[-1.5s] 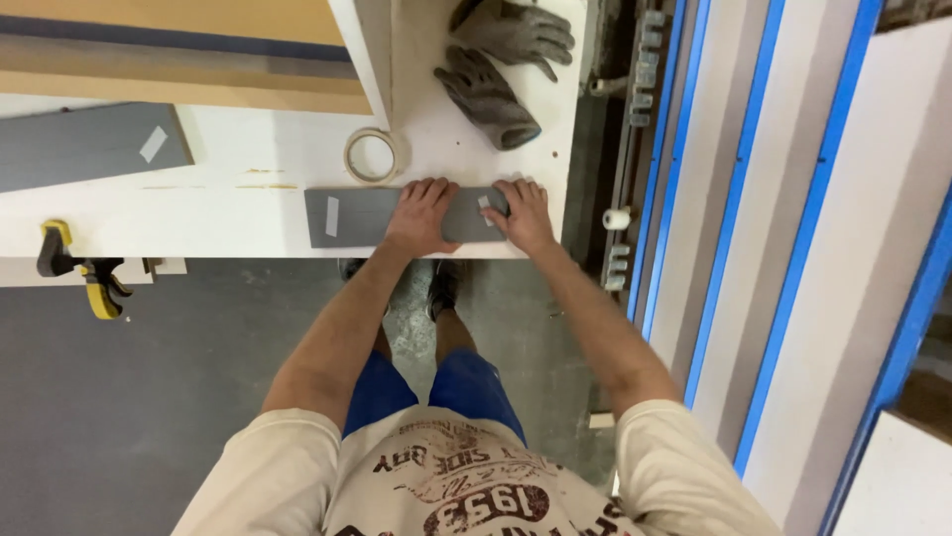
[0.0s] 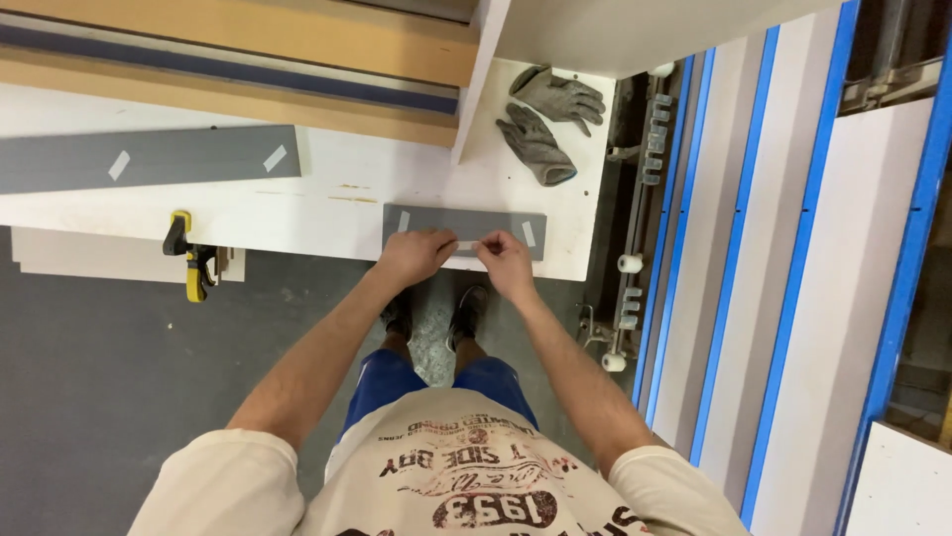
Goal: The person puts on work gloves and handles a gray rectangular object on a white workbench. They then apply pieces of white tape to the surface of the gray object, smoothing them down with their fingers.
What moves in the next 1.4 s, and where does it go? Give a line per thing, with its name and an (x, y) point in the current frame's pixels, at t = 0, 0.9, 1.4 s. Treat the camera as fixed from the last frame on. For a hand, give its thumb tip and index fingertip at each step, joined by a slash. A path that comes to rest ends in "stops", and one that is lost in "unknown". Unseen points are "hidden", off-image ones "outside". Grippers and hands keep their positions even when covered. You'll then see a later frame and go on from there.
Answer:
short strip of white tape: (467, 246) (477, 264) (472, 242)
left hand: (453, 246)/(454, 240) (460, 257)/(453, 259) (412, 194)/(423, 174)
right hand: (474, 245)/(479, 244) (465, 257)/(464, 257) (473, 237)/(476, 237)

